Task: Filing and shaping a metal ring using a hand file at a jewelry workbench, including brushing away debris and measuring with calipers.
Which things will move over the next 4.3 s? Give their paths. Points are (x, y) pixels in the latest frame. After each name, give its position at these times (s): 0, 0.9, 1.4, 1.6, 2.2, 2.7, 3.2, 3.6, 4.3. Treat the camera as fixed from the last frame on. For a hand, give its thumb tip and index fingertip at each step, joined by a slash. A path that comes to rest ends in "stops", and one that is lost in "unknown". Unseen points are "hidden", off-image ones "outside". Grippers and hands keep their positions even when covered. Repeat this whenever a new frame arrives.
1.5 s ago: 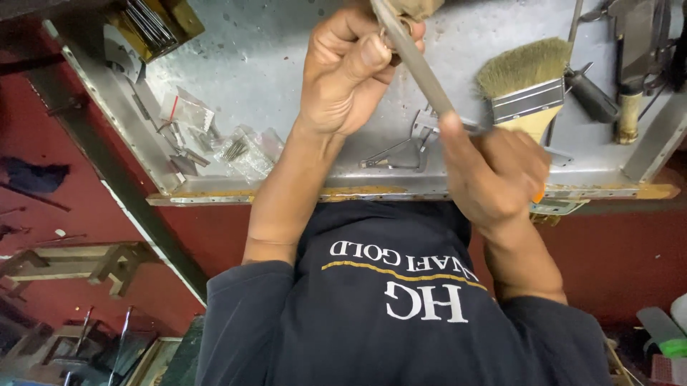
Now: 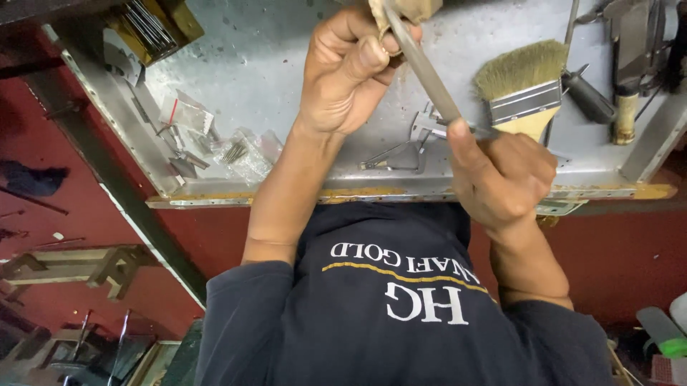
metal hand file: (425, 70) (395, 36) (428, 67) (391, 34) (437, 70) (394, 37) (411, 48) (430, 67) (419, 46)
small metal ring: (392, 41) (403, 23) (392, 37) (401, 21) (397, 36) (403, 24) (399, 28) (394, 37) (401, 26)
left hand: (382, 48)/(379, 50) (382, 42)/(388, 35) (380, 45)/(384, 42) (380, 43)/(382, 40) (382, 45)/(388, 41) (380, 42)/(386, 39) (382, 43)/(385, 40) (381, 43)/(384, 40) (383, 38)/(392, 40)
right hand: (471, 118)/(454, 118) (466, 95)/(433, 91) (474, 116)/(457, 111) (446, 92)/(429, 85) (478, 116)/(463, 113) (445, 93)/(428, 88) (461, 103)/(444, 99) (472, 117)/(457, 113) (458, 107)/(441, 102)

